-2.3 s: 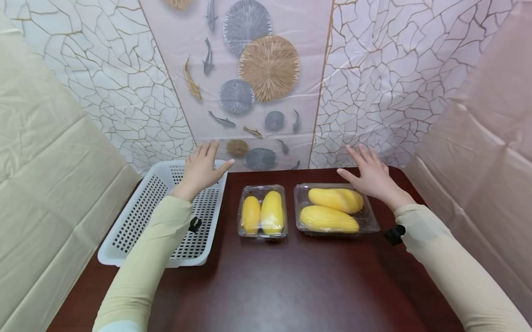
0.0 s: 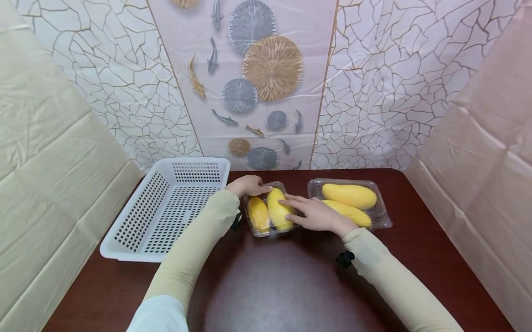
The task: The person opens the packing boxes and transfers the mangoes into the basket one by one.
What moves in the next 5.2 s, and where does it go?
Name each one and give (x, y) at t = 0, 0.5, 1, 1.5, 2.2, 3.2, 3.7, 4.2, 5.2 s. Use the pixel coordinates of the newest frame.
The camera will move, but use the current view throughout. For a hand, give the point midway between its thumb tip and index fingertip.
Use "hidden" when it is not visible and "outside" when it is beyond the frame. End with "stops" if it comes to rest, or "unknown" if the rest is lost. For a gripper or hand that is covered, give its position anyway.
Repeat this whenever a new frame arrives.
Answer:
left hand: (273, 187) (269, 186) (268, 189) (265, 189) (259, 189) (256, 192) (255, 203) (255, 203) (257, 210)
right hand: (287, 209) (297, 201) (297, 200) (297, 195) (294, 187) (297, 184) (304, 205) stops

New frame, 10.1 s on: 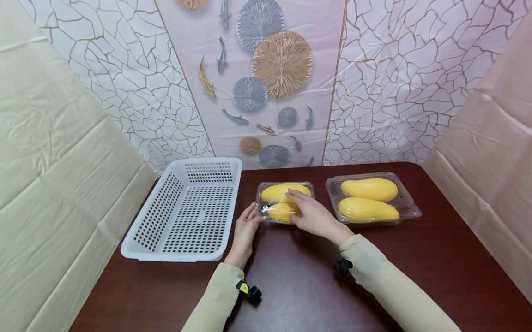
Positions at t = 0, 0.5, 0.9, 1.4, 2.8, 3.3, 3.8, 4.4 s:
right hand: (292, 204) (288, 206) (283, 205) (280, 204) stops

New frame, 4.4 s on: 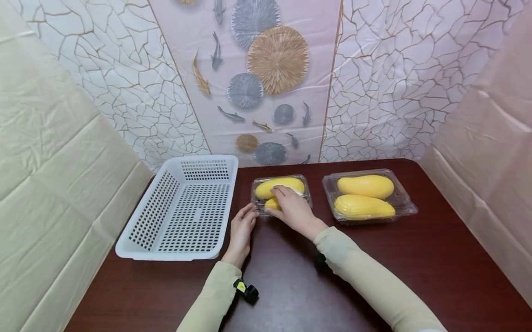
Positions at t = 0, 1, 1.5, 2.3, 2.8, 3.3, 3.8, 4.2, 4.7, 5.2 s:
left hand: (261, 206) (260, 207) (260, 207) (263, 211) (284, 215) (291, 215) (296, 215) stops
right hand: (274, 200) (284, 198) (293, 197) stops

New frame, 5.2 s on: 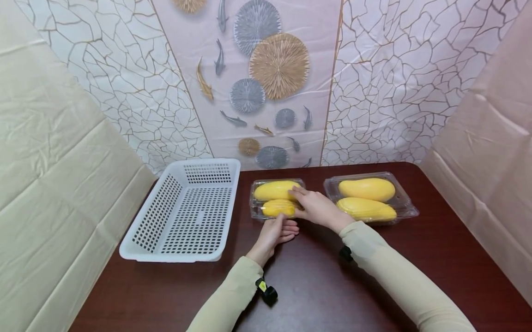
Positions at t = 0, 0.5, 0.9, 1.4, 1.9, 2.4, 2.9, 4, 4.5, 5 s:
right hand: (296, 200) (295, 201) (295, 201) (299, 200) (298, 200) (298, 186) (299, 173) (306, 157) (307, 156) (307, 163)

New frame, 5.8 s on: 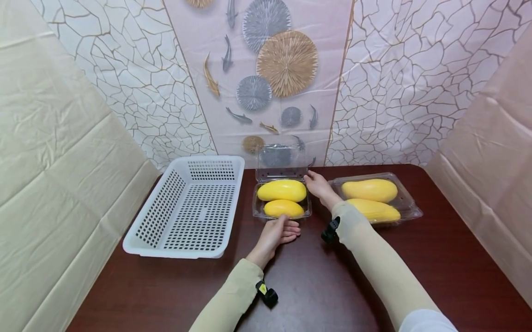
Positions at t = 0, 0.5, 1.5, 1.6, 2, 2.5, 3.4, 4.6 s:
small clear plastic clamshell box of mangoes: (282, 195) (280, 195) (282, 195) (282, 195) (282, 196) (283, 197) (286, 208) (289, 214)
left hand: (299, 219) (294, 220) (257, 207) (257, 205) (260, 205) (261, 207) (264, 217) (266, 224)
right hand: (312, 173) (311, 179) (313, 185) (313, 185) (313, 186) (314, 187) (318, 197) (321, 208)

